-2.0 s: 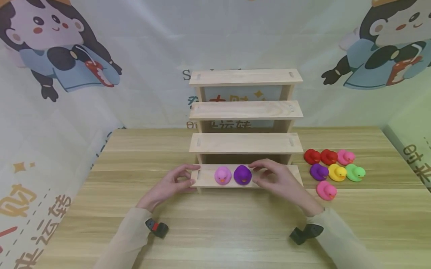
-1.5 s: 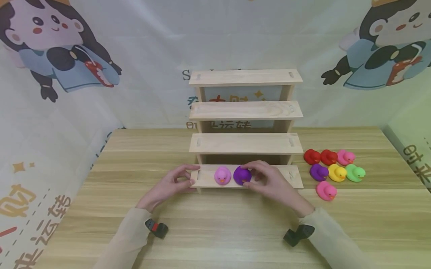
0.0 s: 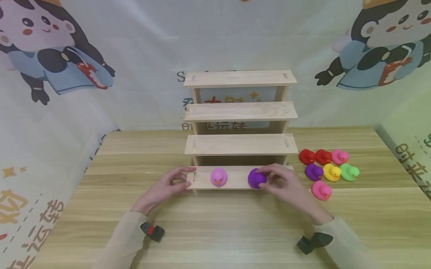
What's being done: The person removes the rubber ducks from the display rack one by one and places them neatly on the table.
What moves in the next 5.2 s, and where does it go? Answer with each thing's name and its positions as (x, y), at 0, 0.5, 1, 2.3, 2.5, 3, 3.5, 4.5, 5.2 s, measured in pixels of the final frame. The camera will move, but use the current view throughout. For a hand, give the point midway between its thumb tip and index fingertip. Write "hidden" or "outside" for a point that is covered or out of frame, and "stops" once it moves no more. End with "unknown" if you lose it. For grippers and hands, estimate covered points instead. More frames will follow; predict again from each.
dark purple rubber duck: (257, 179) (272, 180) (293, 183) (343, 189) (344, 190) (340, 190) stops
right hand: (247, 176) (263, 178) (284, 180) (330, 183) (331, 184) (327, 184) (326, 179) (290, 174) (260, 173)

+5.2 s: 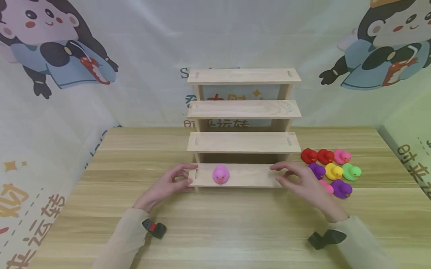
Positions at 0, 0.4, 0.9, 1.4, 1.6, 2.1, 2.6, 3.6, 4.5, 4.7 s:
lilac pink rubber duck: (221, 175) (221, 175) (221, 175) (219, 175) (219, 175) (219, 175) (221, 178) (244, 177) (274, 177) (282, 177)
right hand: (262, 171) (244, 172) (226, 173) (212, 172) (211, 172) (211, 171) (214, 173) (236, 172) (265, 172) (274, 172)

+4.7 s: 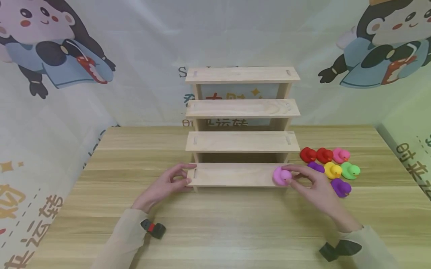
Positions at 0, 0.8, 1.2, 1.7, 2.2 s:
lilac pink rubber duck: (281, 176) (325, 175) (346, 178) (364, 181) hidden
right hand: (273, 171) (313, 172) (332, 174) (347, 176) unknown

